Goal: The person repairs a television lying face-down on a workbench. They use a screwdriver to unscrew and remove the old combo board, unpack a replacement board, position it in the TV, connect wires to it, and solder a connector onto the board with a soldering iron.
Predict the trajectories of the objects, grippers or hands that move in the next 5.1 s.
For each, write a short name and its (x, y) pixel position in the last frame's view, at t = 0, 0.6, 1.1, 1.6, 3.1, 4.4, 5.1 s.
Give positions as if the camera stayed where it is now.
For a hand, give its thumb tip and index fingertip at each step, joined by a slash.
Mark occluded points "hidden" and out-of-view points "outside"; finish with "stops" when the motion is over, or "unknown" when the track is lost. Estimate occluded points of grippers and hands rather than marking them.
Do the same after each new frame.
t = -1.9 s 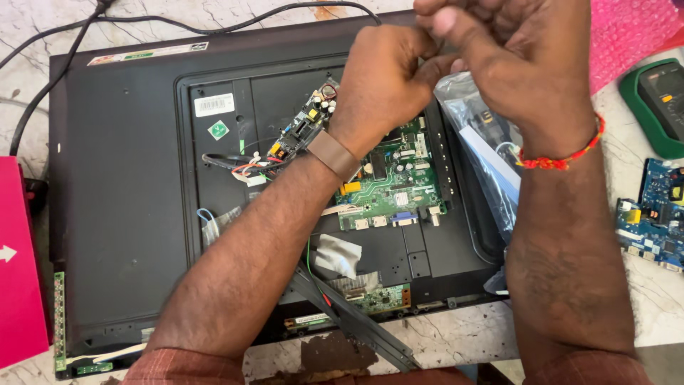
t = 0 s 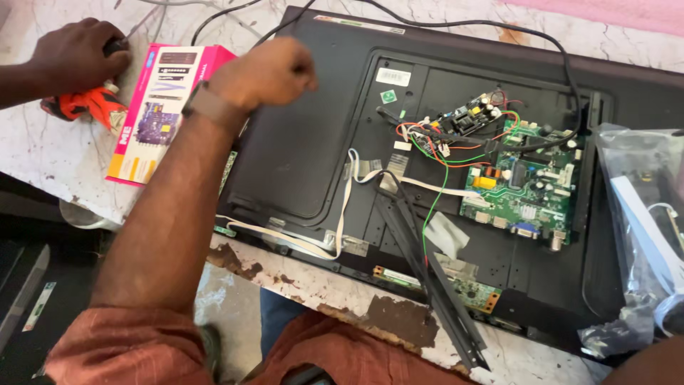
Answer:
green TV combo board: (524, 182) (524, 182) (524, 182) (524, 182) (524, 182) (524, 182) (540, 186)
white ribbon cable: (344, 209) (344, 209) (344, 209) (344, 209) (356, 221) (356, 211) (356, 211)
left hand: (320, 78)/(325, 78) (316, 105)/(336, 95) (430, 161)/(434, 117) (453, 167)/(464, 139) (486, 308)/(483, 225) (463, 271)/(449, 193) (462, 230)/(468, 189)

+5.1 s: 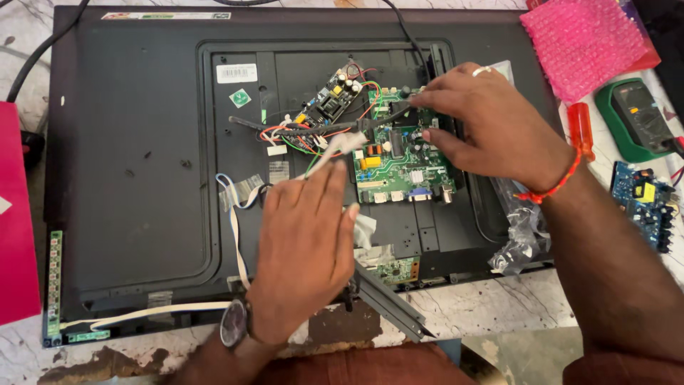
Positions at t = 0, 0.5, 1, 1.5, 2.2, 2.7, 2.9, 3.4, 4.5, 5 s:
green TV combo board: (402, 150) (403, 147) (399, 148) (402, 145) (390, 164) (387, 188) (425, 203) (525, 96) (503, 248) (404, 293)
left hand: (352, 215)/(342, 173) (360, 207)/(339, 143) (366, 208)/(353, 131) (362, 202)/(342, 132) (344, 206)/(318, 141) (324, 209)/(302, 145) (304, 228)/(298, 153) (366, 199)/(340, 133) (275, 174)/(277, 140) (277, 189)/(281, 164)
right hand: (426, 137)/(413, 106) (415, 139)/(411, 106) (417, 163)/(413, 132) (415, 162)/(409, 129) (412, 231)/(400, 146) (409, 236)/(397, 169) (466, 230)/(431, 178) (620, 109)/(568, 50) (554, 289)/(510, 231) (434, 339)/(415, 267)

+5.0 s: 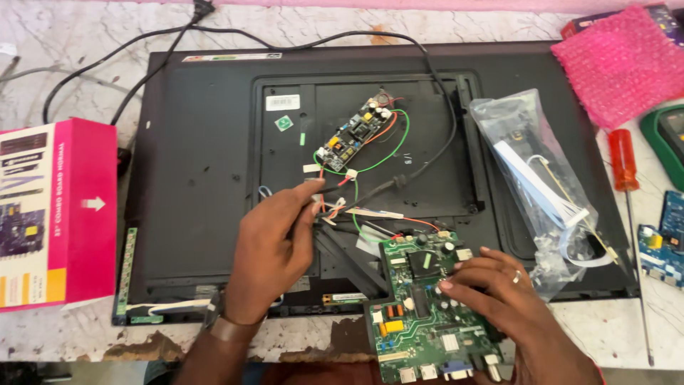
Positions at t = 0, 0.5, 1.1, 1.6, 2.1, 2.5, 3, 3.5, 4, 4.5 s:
small black circuit board: (356, 133) (356, 133) (356, 133) (356, 133) (349, 146) (348, 150) (348, 151) (362, 134) stops
orange-handled screwdriver: (627, 196) (627, 196) (661, 194) (568, 145) (407, 46) (397, 54) (388, 58) (350, 92) (351, 87) (342, 84)
left hand: (315, 205)/(320, 182) (295, 217)/(290, 198) (280, 104)/(279, 76) (404, 118)/(400, 65) (349, 138)/(349, 110) (348, 139)/(350, 123) (345, 145)/(344, 133) (340, 150)/(341, 138) (345, 138)/(359, 133) (356, 136)/(344, 135)
right hand: (462, 365)/(443, 287) (582, 327)/(596, 274) (642, 296)/(654, 282) (578, 162)/(584, 145) (349, 115)/(345, 98) (350, 118)/(345, 105) (344, 122)/(343, 110) (412, 111)/(419, 99) (395, 133)/(404, 121) (360, 115)/(384, 100)

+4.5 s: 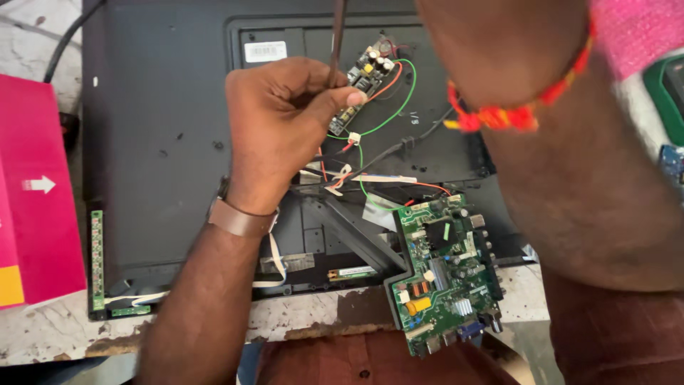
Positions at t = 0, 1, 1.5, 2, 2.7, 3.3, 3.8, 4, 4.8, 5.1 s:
small black circuit board: (361, 86) (357, 90) (348, 98) (355, 93) (338, 100) (257, 58) (271, 96) (301, 139) (330, 140) (338, 129)
orange-handled screwdriver: (339, 24) (352, 12) (362, 8) outside outside outside outside (497, 55) (491, 70) (491, 70)
left hand: (354, 90)/(340, 89) (345, 92)/(324, 97) (352, 106)/(326, 85) (328, 105)/(322, 104) (342, 128)/(310, 113) (265, 96)/(246, 101) (268, 126)/(251, 138) (298, 166)/(270, 150) (325, 173)/(301, 137) (344, 156)/(322, 129)
right hand: (374, 61)/(407, 41) (321, 76)/(324, 43) (344, 51)/(335, 29) outside outside outside (598, 21)/outside (516, 96)/(520, 65) (370, 118)/(372, 111) (372, 113)/(376, 109)

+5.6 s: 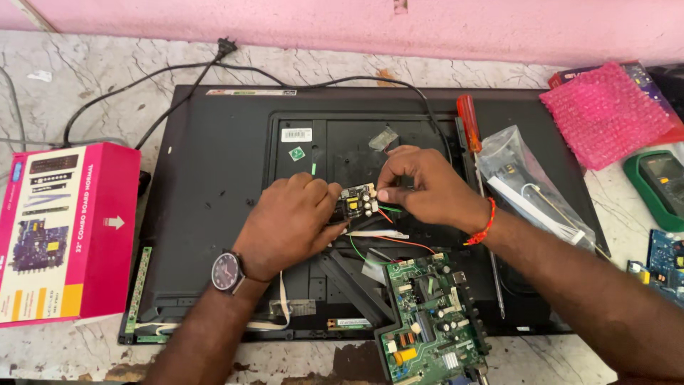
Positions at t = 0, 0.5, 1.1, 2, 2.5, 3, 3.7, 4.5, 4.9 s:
small black circuit board: (351, 204) (355, 205) (289, 157) (244, 168) (281, 129) (258, 116) (282, 168) (275, 205) (275, 205)
black power cord: (353, 78) (353, 78) (353, 78) (353, 78) (362, 101) (347, 91) (350, 85) stops
left hand: (344, 229)/(340, 191) (348, 228)/(342, 193) (304, 176)/(287, 162) (229, 129)/(224, 170) (296, 90)/(277, 108) (292, 102)/(255, 101) (322, 177)/(298, 160) (372, 201)/(363, 205) (381, 196)/(358, 212)
right hand: (382, 193)/(386, 189) (385, 197)/(389, 194) (444, 197)/(454, 143) (421, 257)/(410, 205) (435, 246)/(423, 217) (486, 208)/(469, 204) (418, 245)/(409, 235) (419, 257)/(403, 251) (409, 257)/(392, 250)

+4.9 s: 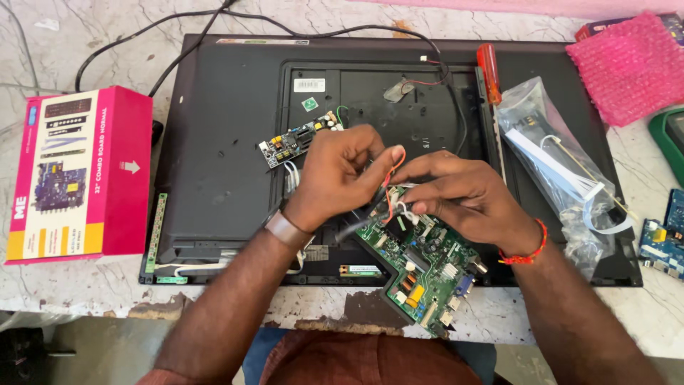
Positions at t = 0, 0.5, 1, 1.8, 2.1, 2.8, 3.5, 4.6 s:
small black circuit board: (297, 140) (297, 140) (297, 140) (297, 140) (297, 140) (297, 140) (317, 138) (247, 154)
black power cord: (366, 27) (365, 34) (365, 36) (359, 35) (360, 32) (364, 26) (367, 27) (441, 88)
left hand: (395, 148)/(371, 165) (394, 149)/(364, 165) (412, 141)/(383, 154) (414, 122)/(386, 136) (407, 124)/(384, 137) (372, 123)/(346, 140) (319, 164)/(295, 155) (245, 182)/(218, 151)
right hand: (421, 211)/(405, 202) (422, 230)/(413, 221) (405, 215)/(432, 227) (401, 232)/(401, 200) (413, 229)/(413, 211) (450, 187)/(461, 178) (653, 136)/(647, 138) (429, 291)/(474, 185)

